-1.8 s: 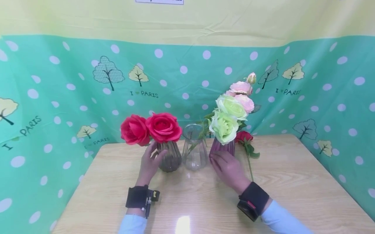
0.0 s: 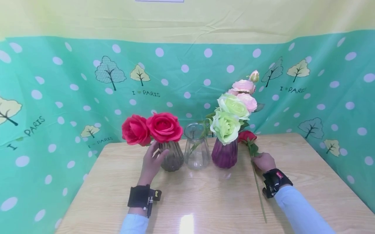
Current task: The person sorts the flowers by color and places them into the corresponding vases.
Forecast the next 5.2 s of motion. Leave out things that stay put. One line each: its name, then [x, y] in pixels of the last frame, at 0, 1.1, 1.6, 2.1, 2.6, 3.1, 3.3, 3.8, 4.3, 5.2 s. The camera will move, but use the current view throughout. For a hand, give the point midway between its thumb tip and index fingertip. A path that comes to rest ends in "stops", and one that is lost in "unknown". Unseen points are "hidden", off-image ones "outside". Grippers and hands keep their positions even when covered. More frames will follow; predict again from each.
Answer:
red rose with long stem: [247, 138] [259, 139] [256, 137] [271, 138] [300, 134] [312, 149] [314, 155] [314, 166] [312, 176] [254, 165]
right hand: [253, 164] [258, 162] [258, 162] [262, 158] [265, 146] [255, 143] [253, 144] [244, 149] [237, 150] [202, 142]

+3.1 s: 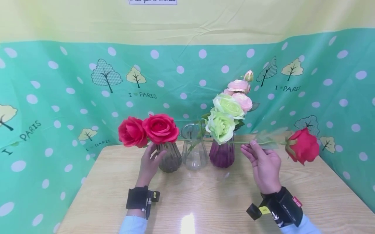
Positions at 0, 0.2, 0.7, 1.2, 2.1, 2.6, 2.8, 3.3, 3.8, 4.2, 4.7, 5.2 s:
red rose with long stem: [302, 146] [302, 151] [299, 160] [296, 169] [246, 162] [231, 157] [222, 155] [207, 144] [192, 125] [184, 117] [178, 110] hidden
right hand: [251, 142] [248, 143] [240, 148] [232, 149] [198, 142] [192, 136] [201, 136] [192, 137] [177, 139] [171, 127] [171, 131] unknown

